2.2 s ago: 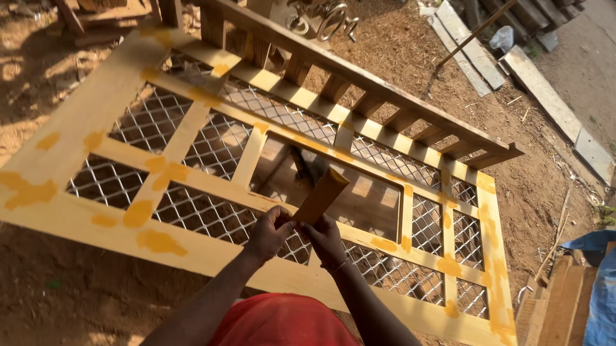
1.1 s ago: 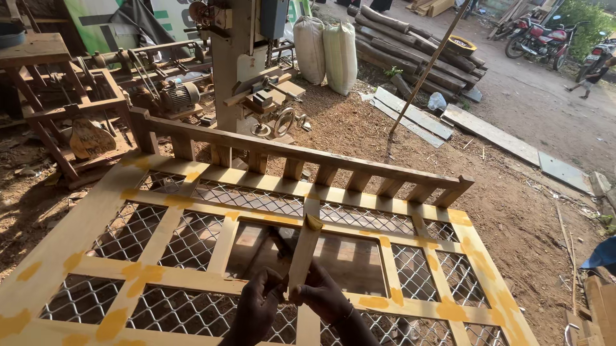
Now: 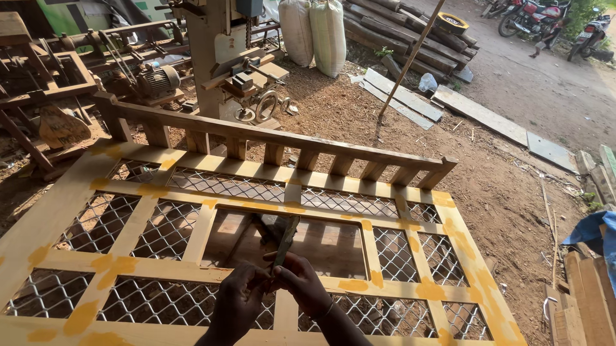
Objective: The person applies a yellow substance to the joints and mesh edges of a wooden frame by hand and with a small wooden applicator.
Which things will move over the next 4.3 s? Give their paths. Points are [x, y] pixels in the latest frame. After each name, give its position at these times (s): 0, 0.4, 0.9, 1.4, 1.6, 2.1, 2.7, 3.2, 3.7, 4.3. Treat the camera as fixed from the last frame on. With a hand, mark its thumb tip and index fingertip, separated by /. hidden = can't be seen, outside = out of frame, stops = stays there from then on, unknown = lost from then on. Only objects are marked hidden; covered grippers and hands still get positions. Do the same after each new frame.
flat scraper blade with yellow putty on its tip: [285, 245] [276, 244] [255, 261] [273, 243] [268, 244] [271, 244] [275, 247] [273, 247] [272, 248] [279, 255]
left hand: [265, 282]/[265, 279] [259, 279]/[256, 281] [231, 256]/[224, 262] [239, 268]/[243, 269] [237, 267]/[239, 266] [235, 273]/[238, 265] [243, 276]/[244, 265] [241, 273]/[244, 262] [242, 277]/[248, 263] [259, 274]/[271, 273]
right hand: [275, 268]/[265, 259] [264, 269]/[258, 258] [245, 292]/[240, 275] [252, 258]/[251, 258] [235, 268]/[239, 263] [238, 270]/[243, 262] [246, 271]/[250, 261] [241, 268]/[245, 263] [248, 271]/[249, 264] [277, 258]/[260, 255]

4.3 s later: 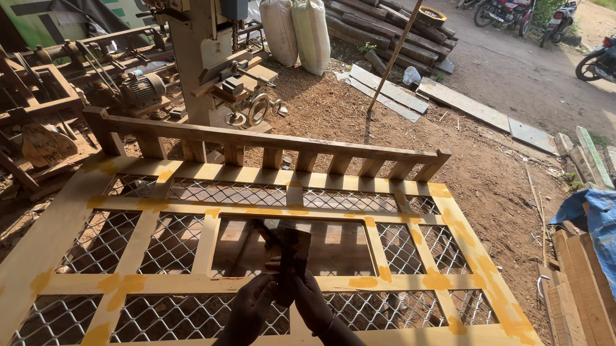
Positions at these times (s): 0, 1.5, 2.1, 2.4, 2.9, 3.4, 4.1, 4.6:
flat scraper blade with yellow putty on its tip: [293, 263] [307, 281] [280, 275] [275, 274] [250, 286] [222, 312] [236, 314] [231, 310]
left hand: [274, 284]/[285, 282] [287, 289]/[296, 293] [280, 288]/[293, 287] [254, 285]/[295, 289] [251, 298]/[269, 299] [224, 323]/[236, 327] [238, 322]/[241, 321] [232, 317]/[236, 316]
right hand: [291, 266]/[273, 265] [339, 262]/[335, 261] [330, 270]/[327, 269] [328, 276]/[324, 275] [303, 290]/[301, 289] [285, 319]/[284, 315] [268, 297]/[270, 295] [270, 298]/[274, 295]

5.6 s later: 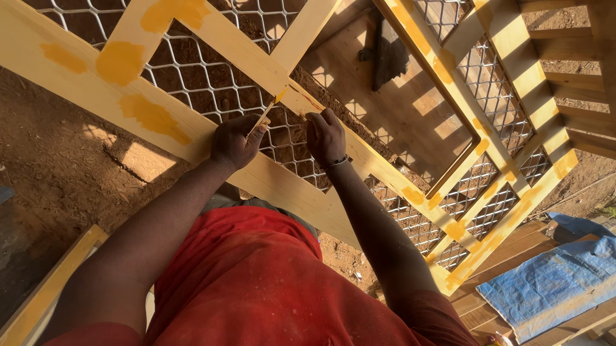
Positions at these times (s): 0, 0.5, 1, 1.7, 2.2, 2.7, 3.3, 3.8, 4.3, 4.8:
flat scraper blade with yellow putty on its tip: [267, 111] [270, 113] [272, 115] [278, 106] [278, 105] [279, 109] [280, 111] stops
right hand: [309, 120]/[309, 117] [307, 114]/[309, 116] [307, 113]/[310, 118] [312, 103]/[312, 106] [310, 104]/[310, 103] [309, 103]/[309, 103] [308, 103]/[310, 105] [309, 104]/[308, 105] [315, 109]/[313, 108] [311, 106]/[311, 106]

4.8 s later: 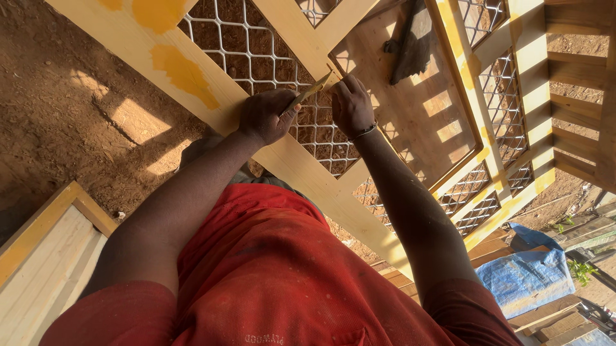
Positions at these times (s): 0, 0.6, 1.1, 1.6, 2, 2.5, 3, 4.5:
flat scraper blade with yellow putty on its tip: [308, 94] [312, 97] [313, 98] [312, 101] [299, 104] [307, 131] [321, 129] [323, 139]
left hand: [299, 104]/[297, 98] [301, 108]/[299, 103] [302, 109]/[300, 105] [300, 111]/[299, 104] [301, 133]/[302, 125] [296, 175]/[298, 168] [323, 177]/[320, 173] [327, 165]/[329, 167]
right hand: [332, 92]/[333, 93] [337, 95]/[335, 95] [337, 96]/[338, 94] [335, 97]/[336, 98] [333, 153]/[331, 150] [296, 181]/[301, 179] [317, 173]/[317, 174] [390, 181]/[389, 181]

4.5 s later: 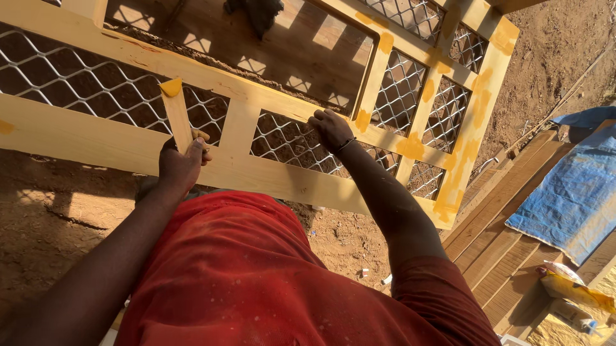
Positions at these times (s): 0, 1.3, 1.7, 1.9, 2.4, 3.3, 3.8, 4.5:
flat scraper blade with yellow putty on its tip: [177, 114] [182, 131] [209, 139] [209, 137] [211, 135] [199, 142] [199, 142] [201, 137]
left hand: [200, 139]/[207, 140] [211, 150]/[216, 150] [230, 158]/[234, 156] [230, 155]/[234, 153] [230, 153]/[233, 150] [221, 158]/[226, 156] [223, 158]/[226, 156] [225, 152]/[229, 151]
right hand: [315, 126]/[315, 126] [319, 129]/[323, 134] [297, 124]/[301, 122] [300, 124]/[302, 124] [302, 125]/[306, 123] [309, 125]/[315, 128] stops

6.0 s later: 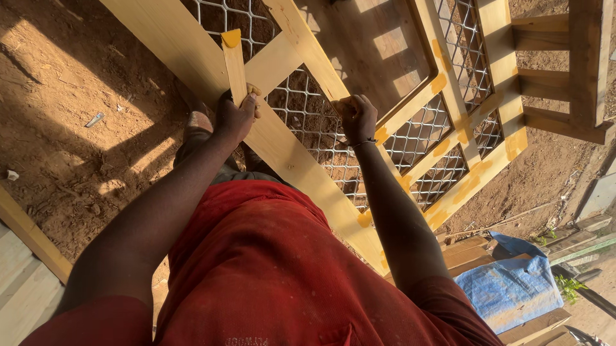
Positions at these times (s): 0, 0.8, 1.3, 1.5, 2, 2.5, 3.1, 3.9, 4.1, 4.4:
flat scraper blade with yellow putty on its tip: [235, 66] [248, 73] [249, 80] [248, 81] [251, 80] [252, 81] [253, 83] [267, 91] stops
left hand: [254, 95]/[258, 96] [257, 100]/[258, 99] [259, 107]/[262, 105] [258, 108]/[262, 106] [261, 110]/[265, 108] [262, 108]/[263, 105] [262, 108]/[265, 107] [274, 116]/[276, 114] stops

